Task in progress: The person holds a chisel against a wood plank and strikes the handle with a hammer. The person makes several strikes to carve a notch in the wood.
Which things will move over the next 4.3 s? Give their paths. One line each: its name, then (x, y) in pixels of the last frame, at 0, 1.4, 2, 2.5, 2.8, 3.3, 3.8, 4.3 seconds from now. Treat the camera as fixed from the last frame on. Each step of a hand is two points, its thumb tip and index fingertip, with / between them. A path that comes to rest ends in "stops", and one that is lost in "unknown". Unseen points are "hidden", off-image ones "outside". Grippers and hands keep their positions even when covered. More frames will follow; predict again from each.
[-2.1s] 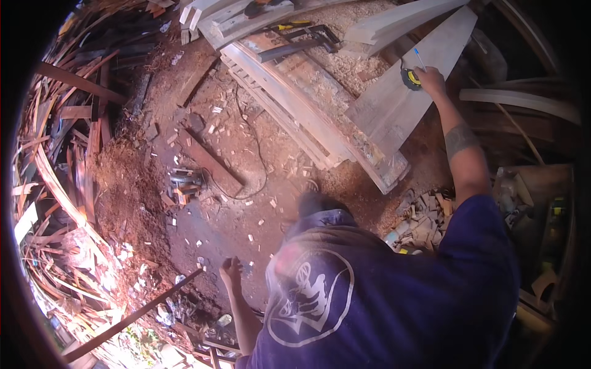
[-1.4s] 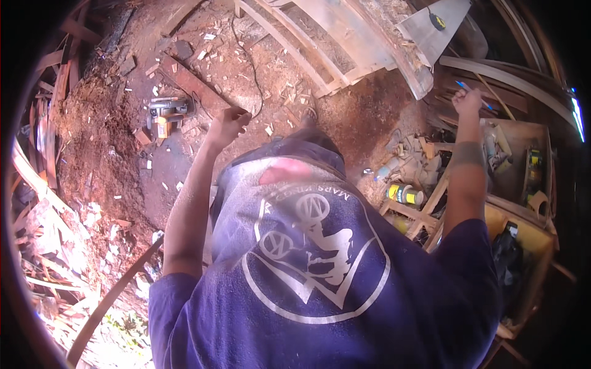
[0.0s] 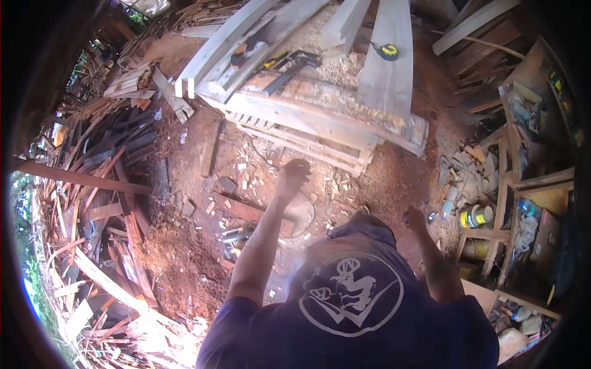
yellow and black handled chisel: (272, 63) (397, 38) (399, 55) (400, 57) (410, 66) (411, 76) (403, 64) (404, 67)
claw hammer with wooden handle: (290, 71) (290, 71) (290, 71) (290, 71) (290, 71) (290, 71) (306, 56) (374, 101)
blue pen: hidden (427, 181) (434, 181) (445, 165) (350, 115) (332, 72) stops
left hand: (306, 168)/(308, 165) (395, 43)/(401, 42) (405, 66)/(409, 64) (404, 69)/(409, 64) (408, 77)/(410, 72) (407, 83)/(409, 81) (404, 77)/(402, 79) (405, 81)/(402, 78)
right hand: (407, 207)/(404, 215) (423, 179)/(421, 186) (430, 174)/(425, 183) (438, 158)/(435, 165) (358, 121)/(363, 115) (292, 77)/(298, 70) (295, 76)/(299, 73) (378, 128)/(382, 122)

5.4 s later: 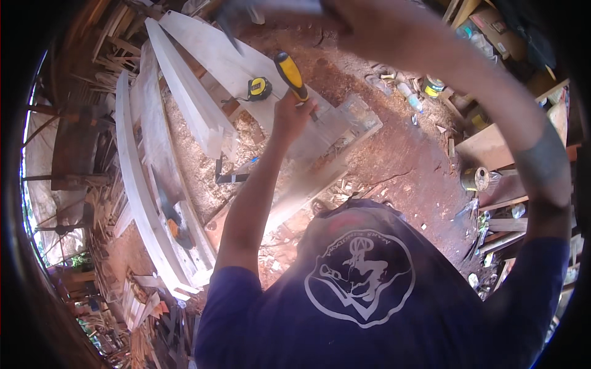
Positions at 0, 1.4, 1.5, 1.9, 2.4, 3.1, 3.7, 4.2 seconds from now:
yellow and black handled chisel: (296, 84) (279, 83) (279, 82) (283, 82) (290, 86) (291, 88) (264, 95) (276, 95)
claw hammer with wooden handle: (286, 9) (422, 74) (418, 73) (408, 71) (368, 63) (316, 59) (440, 74) (416, 65)
left hand: (314, 101)/(307, 97) (299, 75)/(292, 94) (302, 75)/(295, 93) (305, 75)/(298, 93) (317, 79)/(311, 97) (314, 81)/(307, 99) (281, 85)/(277, 103) (299, 86)/(292, 104)
right hand: (348, 41)/(342, 26) (415, 91)/(420, 88) (410, 92)/(417, 89) (402, 94)/(408, 88) unknown

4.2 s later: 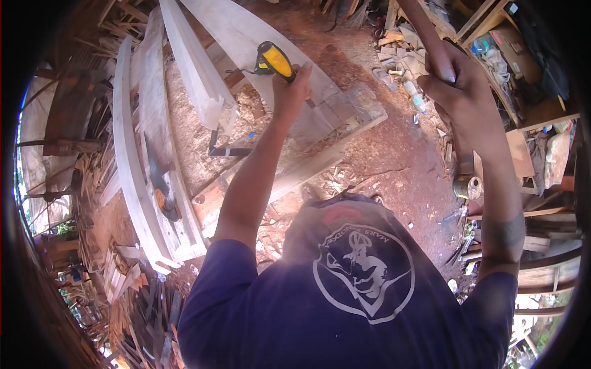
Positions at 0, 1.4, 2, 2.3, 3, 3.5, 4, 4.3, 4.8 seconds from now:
yellow and black handled chisel: (284, 70) (291, 72) (297, 73) (270, 107) (282, 72) (285, 75) (287, 74) (291, 73) (262, 88)
claw hammer with wooden handle: (440, 60) (477, 41) (327, 60) (425, 50) (429, 55) (443, 26) (357, 45) (321, 60) (438, 59)
left hand: (309, 65)/(299, 82) (318, 69)/(313, 85) (319, 69)/(310, 85) (293, 87)/(291, 102) (307, 69)/(296, 86) (312, 71)/(299, 88) (312, 72)/(300, 88) (315, 72)/(304, 87) (289, 78)/(283, 90)
right hand: (428, 81)/(433, 76) outside (377, 63)/(370, 45) (420, 74)/(422, 57) (421, 75)/(428, 71) (416, 35)/(427, 31) (375, 10)/outside (368, 77)/(364, 62) (429, 75)/(436, 66)

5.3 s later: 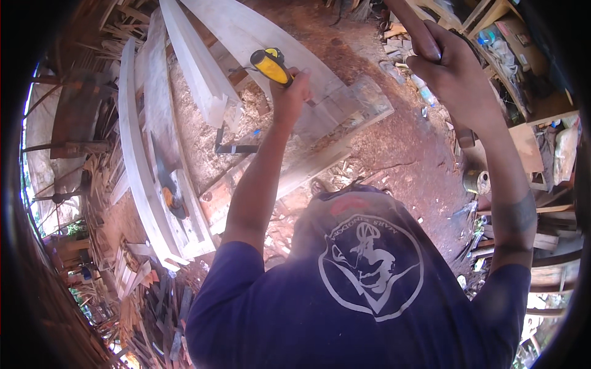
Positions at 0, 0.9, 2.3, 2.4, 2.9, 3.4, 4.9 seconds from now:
yellow and black handled chisel: (280, 75) (280, 78) (365, 110) (375, 127) (381, 140) (375, 129) (365, 131)
claw hammer with wooden handle: (425, 44) (442, 37) (449, 192) (436, 209) (429, 253) (431, 252) (406, 233)
left hand: (307, 71)/(298, 86) (306, 73)/(299, 89) (371, 113)/(369, 105) (374, 127)/(375, 119) (374, 141)/(377, 133) (374, 131)/(375, 119) (365, 130)/(364, 124)
right hand: (412, 61)/(422, 55) outside (433, 194)/(437, 200) (422, 209)/(424, 214) (418, 251)/(418, 255) (413, 248)/(412, 252) (393, 226)/(395, 230)

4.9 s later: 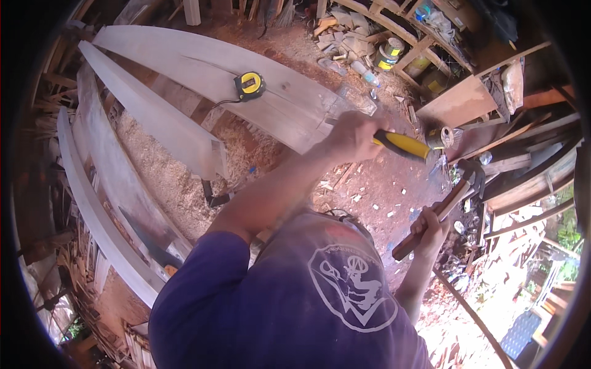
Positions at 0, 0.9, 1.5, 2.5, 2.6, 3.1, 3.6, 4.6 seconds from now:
yellow and black handled chisel: (382, 138) (381, 139) (377, 139) (388, 134) (385, 134) (384, 131) (385, 131) (383, 155)
claw hammer with wooden handle: (440, 210) (433, 201) (464, 217) (448, 222) (450, 226) (506, 249) (499, 247) (454, 213)
left hand: (382, 137)/(379, 132) (379, 142)/(379, 135) (372, 143)/(374, 135) (384, 134)/(385, 130) (381, 137)/(383, 130) (379, 136)/(381, 130) (378, 137)/(380, 130) (376, 150)/(374, 146)
right hand: (428, 209)/(431, 212) (435, 214)/(434, 217) (444, 221)/(444, 222) (432, 222)/(436, 223) (433, 224)/(437, 226) (482, 234)/(481, 236) (475, 222)/(470, 226) (436, 210)/(439, 213)

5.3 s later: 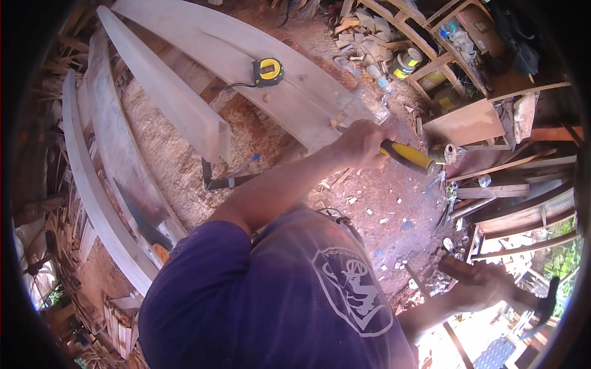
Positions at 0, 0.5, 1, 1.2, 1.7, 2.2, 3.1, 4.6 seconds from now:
yellow and black handled chisel: (389, 149) (392, 149) (391, 151) (388, 149) (367, 96) (392, 156) (387, 155) (297, 82)
claw hammer with wooden handle: (506, 290) (490, 294) (416, 236) (412, 220) (451, 246) (448, 248) (468, 291) (472, 168)
left hand: (384, 155)/(384, 147) (383, 153)/(386, 146) (383, 148)/(384, 144) (380, 149)/(381, 143) (378, 107)/(370, 112) (383, 158)/(387, 152) (381, 158)/(382, 153) (331, 83)/(323, 100)
right hand: (491, 269)/(485, 265) (478, 262)/(475, 254) (415, 233)/(418, 226) (399, 229)/(402, 230) (434, 241)/(438, 244) (431, 244)/(435, 246) (451, 260)/(453, 257) (455, 175)/(459, 175)

